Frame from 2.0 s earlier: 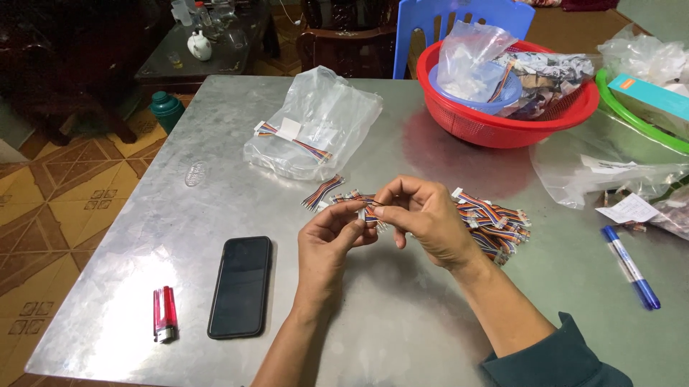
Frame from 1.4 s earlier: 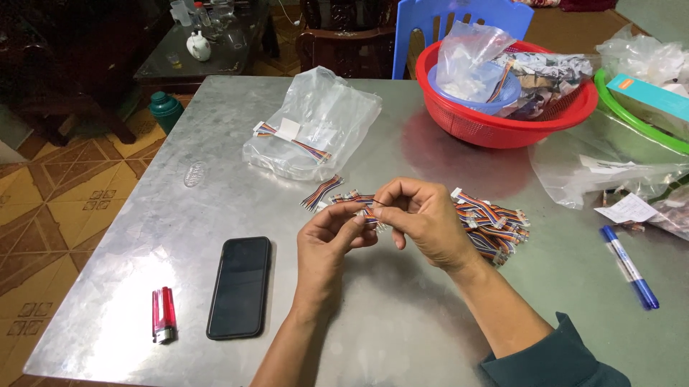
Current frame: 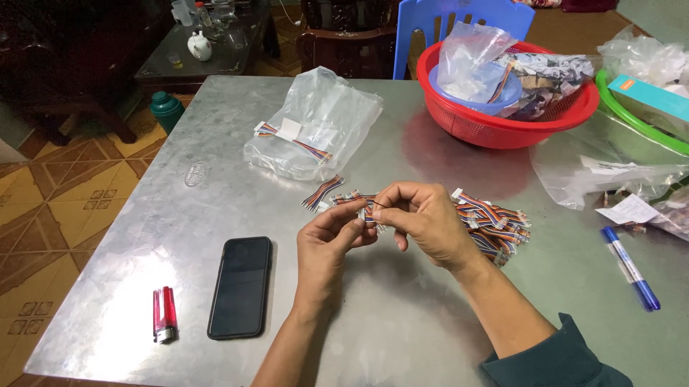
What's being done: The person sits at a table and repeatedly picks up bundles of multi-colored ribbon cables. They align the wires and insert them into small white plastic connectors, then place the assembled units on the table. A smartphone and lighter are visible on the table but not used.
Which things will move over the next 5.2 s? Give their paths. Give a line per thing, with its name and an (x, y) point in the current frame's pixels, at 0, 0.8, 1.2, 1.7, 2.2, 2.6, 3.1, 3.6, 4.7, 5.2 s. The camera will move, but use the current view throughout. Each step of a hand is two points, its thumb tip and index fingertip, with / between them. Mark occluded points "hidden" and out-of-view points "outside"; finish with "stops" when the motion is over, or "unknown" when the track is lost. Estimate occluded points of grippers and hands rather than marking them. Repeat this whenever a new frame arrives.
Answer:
multi-colored ribbon cable: (374, 213) (373, 213) (375, 217) (375, 217) (373, 216) (373, 216) (375, 217) (468, 222) hidden hidden
small white plastic connector: (362, 215) (364, 216) (363, 215) (363, 215) (362, 214) (364, 215) (364, 218) (456, 215) hidden hidden
left hand: (362, 221)/(363, 200) (360, 215)/(362, 204) (362, 220)/(364, 203) (362, 219)/(363, 202) (362, 218)/(363, 200) (363, 221)/(363, 203) (357, 223)/(361, 204) (300, 212)/(300, 193) (335, 207)/(333, 199) (370, 226)/(372, 224)
right hand: (371, 217)/(377, 216) (366, 221)/(374, 215) (376, 217)/(382, 215) (376, 218)/(383, 216) (373, 215)/(379, 215) (371, 216)/(376, 214) (369, 222)/(373, 220) (467, 214)/(470, 207) (369, 219)/(367, 217) (358, 217)/(365, 219)

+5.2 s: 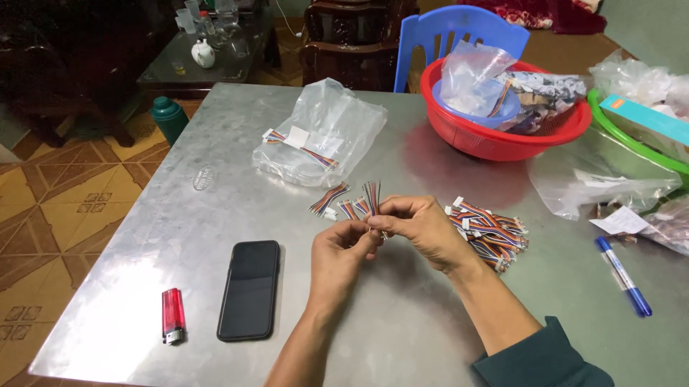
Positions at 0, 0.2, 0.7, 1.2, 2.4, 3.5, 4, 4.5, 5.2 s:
multi-colored ribbon cable: (374, 209) (381, 208) (390, 216) (380, 206) (396, 204) (408, 200) (406, 201) (400, 207) (398, 209)
left hand: (378, 232)/(380, 230) (381, 233)/(385, 232) (391, 238)/(390, 239) (373, 227)/(376, 225) (361, 217)/(367, 221) (377, 251)/(377, 248) (390, 249)/(391, 252) (365, 221)/(360, 207) (363, 218)/(364, 207)
right hand: (367, 223)/(373, 225) (368, 228)/(377, 229) (381, 205)/(389, 209) (375, 221)/(378, 218) (386, 200)/(384, 198) (393, 204)/(395, 202) (390, 207)/(401, 209) (383, 220)/(388, 213) (381, 217)/(386, 213)

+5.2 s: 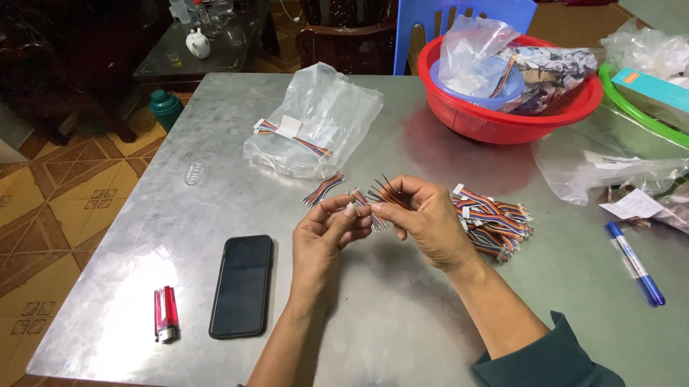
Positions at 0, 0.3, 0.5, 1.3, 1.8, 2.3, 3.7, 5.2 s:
right hand: (371, 208)/(377, 204) (369, 217)/(372, 211) (368, 219)/(373, 215) (368, 219)/(373, 214) (363, 225)/(367, 217) (363, 217)/(367, 210) (370, 215)/(376, 211) (371, 211)/(377, 206)

